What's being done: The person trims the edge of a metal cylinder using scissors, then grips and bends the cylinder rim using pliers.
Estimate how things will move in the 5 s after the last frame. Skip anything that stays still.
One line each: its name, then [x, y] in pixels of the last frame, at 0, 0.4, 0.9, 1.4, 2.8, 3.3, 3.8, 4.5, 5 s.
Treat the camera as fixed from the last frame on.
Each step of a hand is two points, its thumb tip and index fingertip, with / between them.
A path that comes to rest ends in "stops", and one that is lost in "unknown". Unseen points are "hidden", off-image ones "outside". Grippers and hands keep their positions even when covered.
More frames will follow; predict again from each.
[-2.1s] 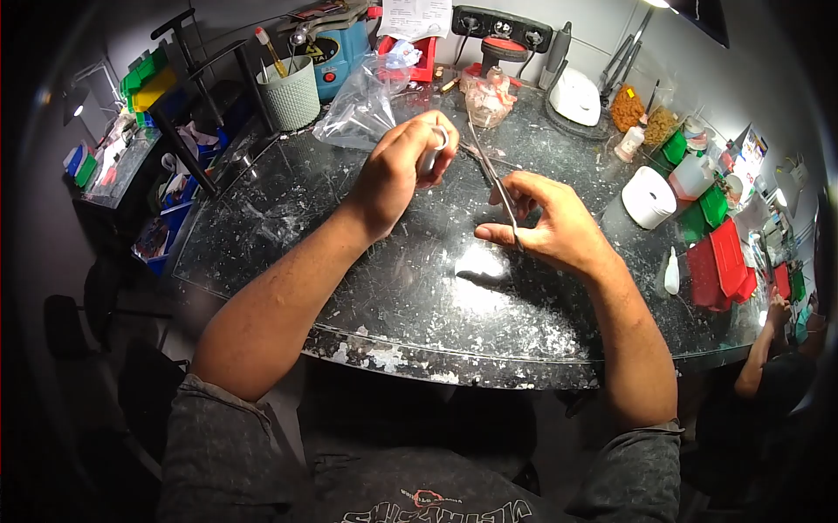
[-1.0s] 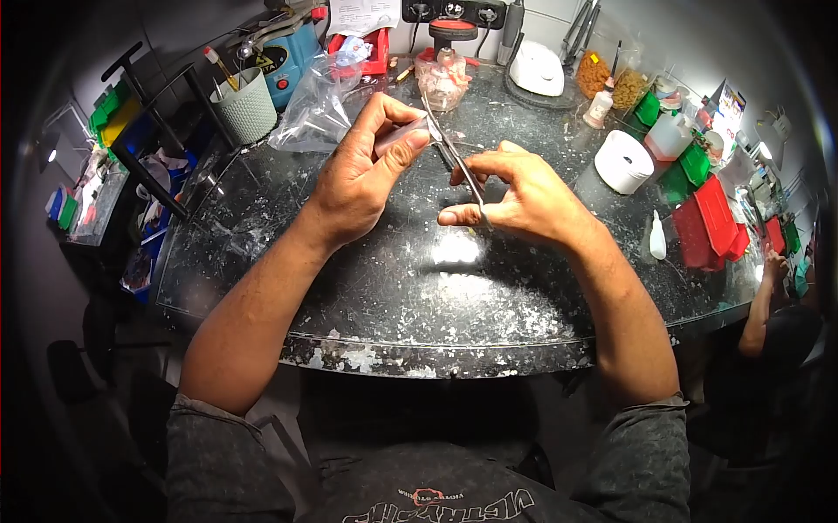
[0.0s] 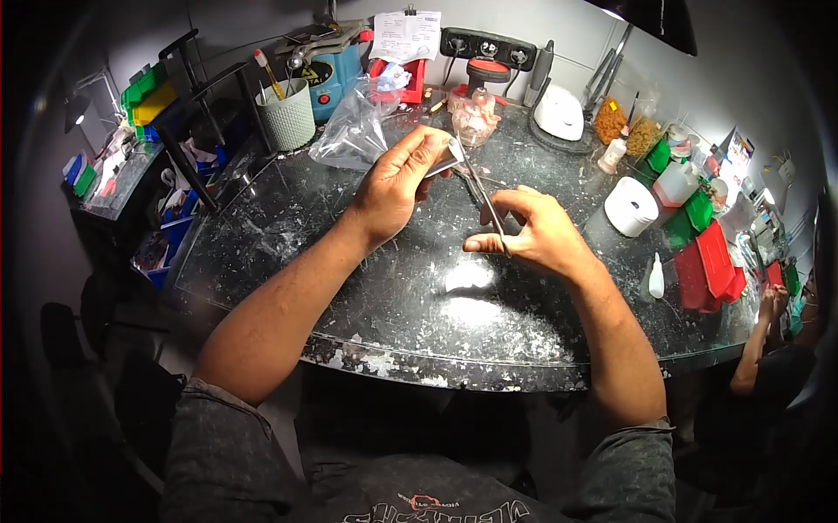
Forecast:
left hand: [432, 139]/[454, 147] [446, 149]/[464, 150] [447, 149]/[461, 166] [436, 137]/[451, 155] [452, 155]/[457, 158] [447, 148]/[456, 157] [449, 154]/[461, 178] [467, 174]/[462, 153] [469, 177]/[466, 171]
right hand: [466, 252]/[494, 218] [465, 257]/[485, 214] [462, 255]/[496, 223] [466, 243]/[505, 234] [470, 238]/[510, 230] [466, 249]/[500, 231] stops

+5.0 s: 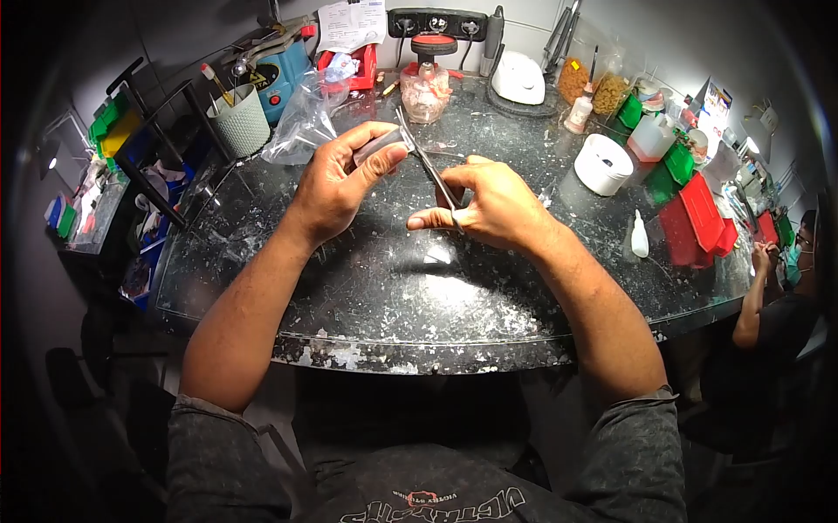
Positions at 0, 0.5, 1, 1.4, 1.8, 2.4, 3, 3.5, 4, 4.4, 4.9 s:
small silver metal cylinder: [381, 146] [376, 140] [378, 136] [383, 148] [383, 144] [335, 146] [330, 147] [354, 148] [376, 142] [390, 153] [390, 154]
metal scissors: [427, 162] [419, 161] [429, 171] [428, 162] [427, 162] [441, 145] [436, 152] [438, 148] [436, 164] [434, 170] [429, 164]
left hand: [405, 152]/[405, 147] [385, 129]/[393, 136] [402, 148]/[393, 122] [410, 160]/[402, 141] [388, 134]/[397, 144] [349, 135]/[344, 135] [328, 121]/[341, 133] [333, 127]/[368, 130] [362, 123]/[388, 127] [400, 145]/[410, 141] [399, 143]/[408, 142]
right hand: [413, 231]/[455, 202] [413, 226]/[455, 211] [409, 233]/[448, 209] [413, 230]/[459, 203] [419, 220]/[465, 209] [419, 206]/[466, 192] [416, 211]/[463, 198] [417, 210]/[462, 196] [414, 224]/[458, 202] [415, 242]/[452, 205] [417, 237]/[457, 201]

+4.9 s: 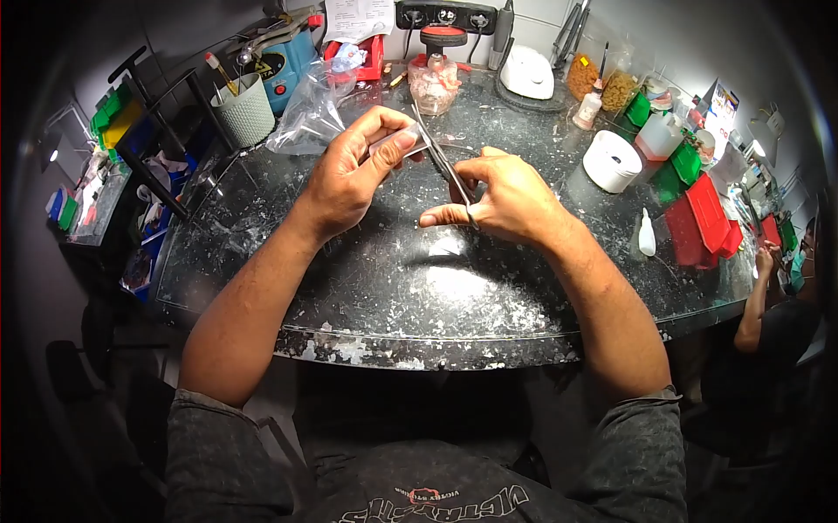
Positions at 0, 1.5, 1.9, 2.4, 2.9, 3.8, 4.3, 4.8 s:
small silver metal cylinder: [401, 144] [405, 151] [395, 147] [369, 150] [352, 158] [370, 141] [349, 133] [352, 149]
left hand: [410, 133]/[419, 132] [402, 126]/[409, 142] [390, 113]/[407, 134] [355, 104]/[379, 146] [370, 131]/[368, 135] [354, 109]/[387, 121] [345, 109]/[360, 118] [358, 119]/[362, 139]
right hand: [426, 229]/[466, 194] [419, 238]/[453, 199] [424, 220]/[455, 202] stops

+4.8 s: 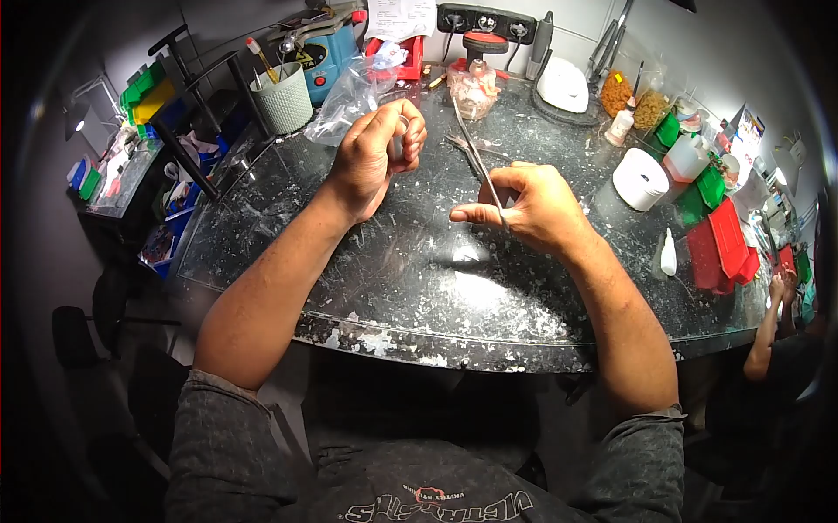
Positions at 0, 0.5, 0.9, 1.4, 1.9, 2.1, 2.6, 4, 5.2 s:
small silver metal cylinder: [397, 144] [409, 148] [431, 142] [445, 138] [444, 141] [442, 135] [452, 138] [446, 147] [443, 153]
left hand: [405, 115]/[407, 136] [414, 118]/[425, 141] [421, 123]/[441, 121] [456, 143]/[462, 130] [461, 151]/[462, 127] [456, 143]/[459, 122] [453, 132]/[462, 128] [445, 130]/[454, 143] [443, 132]/[454, 147]
right hand: [456, 218]/[505, 207] [457, 219]/[505, 206] [457, 219]/[500, 203] [461, 231]/[498, 200] [466, 231]/[513, 197] [470, 225]/[515, 197] [468, 226]/[505, 200] [463, 233]/[499, 193] [456, 238]/[495, 210]

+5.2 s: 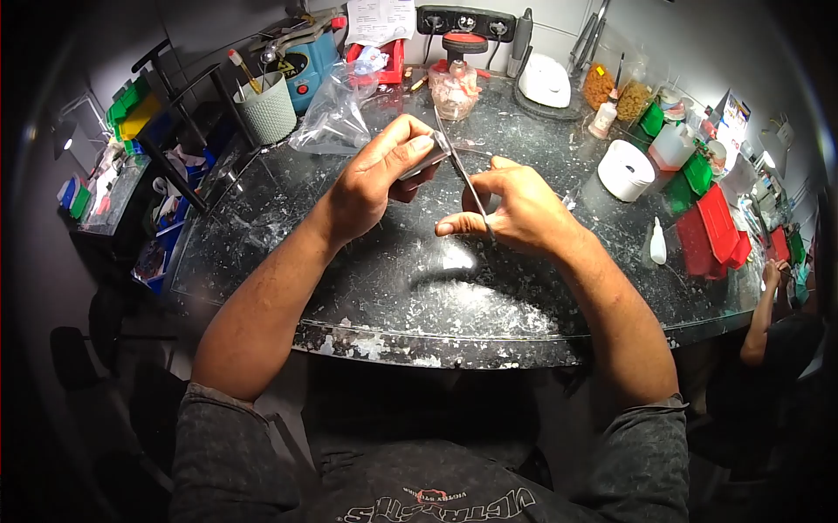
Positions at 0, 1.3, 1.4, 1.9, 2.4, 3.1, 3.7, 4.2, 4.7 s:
metal scissors: [458, 166] [456, 169] [456, 168] [451, 162] [460, 170] [459, 178] [458, 179] [455, 172] [472, 147]
right hand: [442, 240]/[480, 209] [441, 242]/[468, 206] [441, 241]/[469, 204] [444, 231]/[478, 207] [444, 239]/[468, 199] [441, 253]/[468, 208] [443, 253]/[461, 206] [441, 252]/[481, 214] [451, 206]/[501, 199]

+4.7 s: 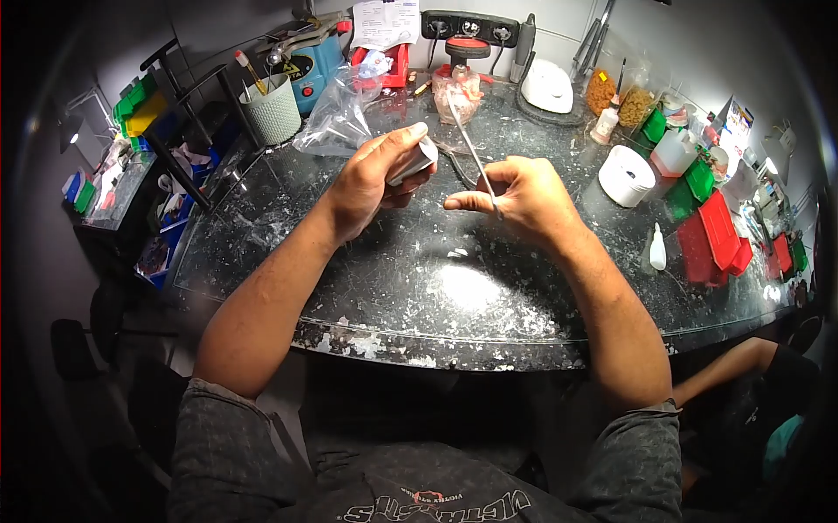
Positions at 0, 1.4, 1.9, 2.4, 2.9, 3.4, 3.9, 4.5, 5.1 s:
small silver metal cylinder: [412, 162] [401, 122] [368, 128] [369, 129] [371, 140] [387, 126] [410, 119] [403, 128] [419, 144]
metal scissors: [471, 150] [467, 149] [466, 150] [465, 151] [463, 152] [466, 151] [465, 150] [466, 153] [463, 169]
left hand: [410, 121]/[429, 164] [420, 132]/[404, 95] [409, 123]/[394, 119] [402, 116]/[408, 125] [368, 117]/[378, 132] [375, 113]/[409, 105] [425, 129]/[412, 99] [428, 139]/[405, 105] [442, 158]/[429, 128]
right hand: [449, 209]/[500, 203] [445, 210]/[502, 205] [444, 211]/[491, 206] [444, 212]/[492, 206] [442, 213]/[493, 206] [444, 212]/[491, 203] [444, 212]/[493, 203] [444, 218]/[493, 205] [441, 240]/[471, 207]

